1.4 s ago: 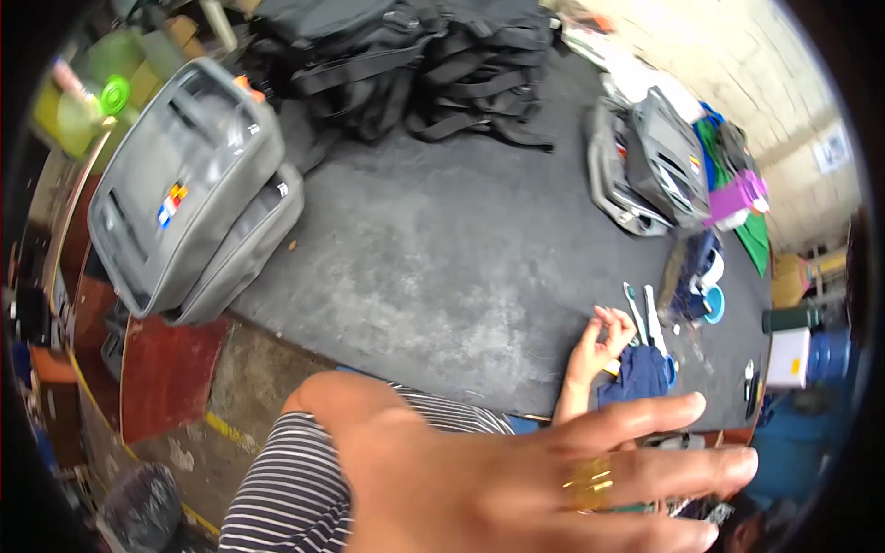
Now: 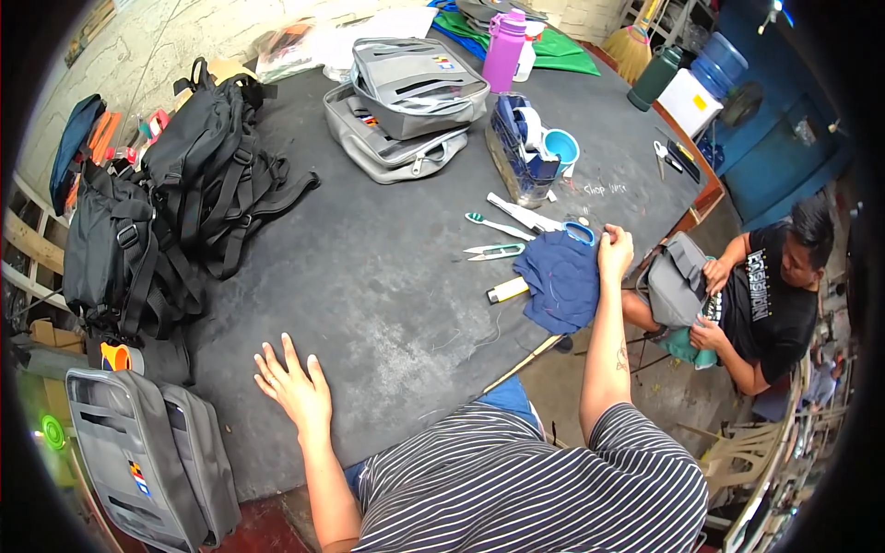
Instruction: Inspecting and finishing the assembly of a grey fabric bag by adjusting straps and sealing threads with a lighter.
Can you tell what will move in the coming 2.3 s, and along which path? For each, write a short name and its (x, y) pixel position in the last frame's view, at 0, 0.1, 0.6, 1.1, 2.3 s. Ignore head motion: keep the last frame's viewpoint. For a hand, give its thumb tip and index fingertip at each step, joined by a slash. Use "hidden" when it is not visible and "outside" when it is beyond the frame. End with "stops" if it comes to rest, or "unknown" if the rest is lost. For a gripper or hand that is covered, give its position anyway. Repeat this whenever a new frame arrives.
right hand: (605, 235)/(608, 227) (605, 235)/(608, 227) (607, 235)/(612, 224) (606, 235)/(607, 228) (535, 267)/(562, 231)

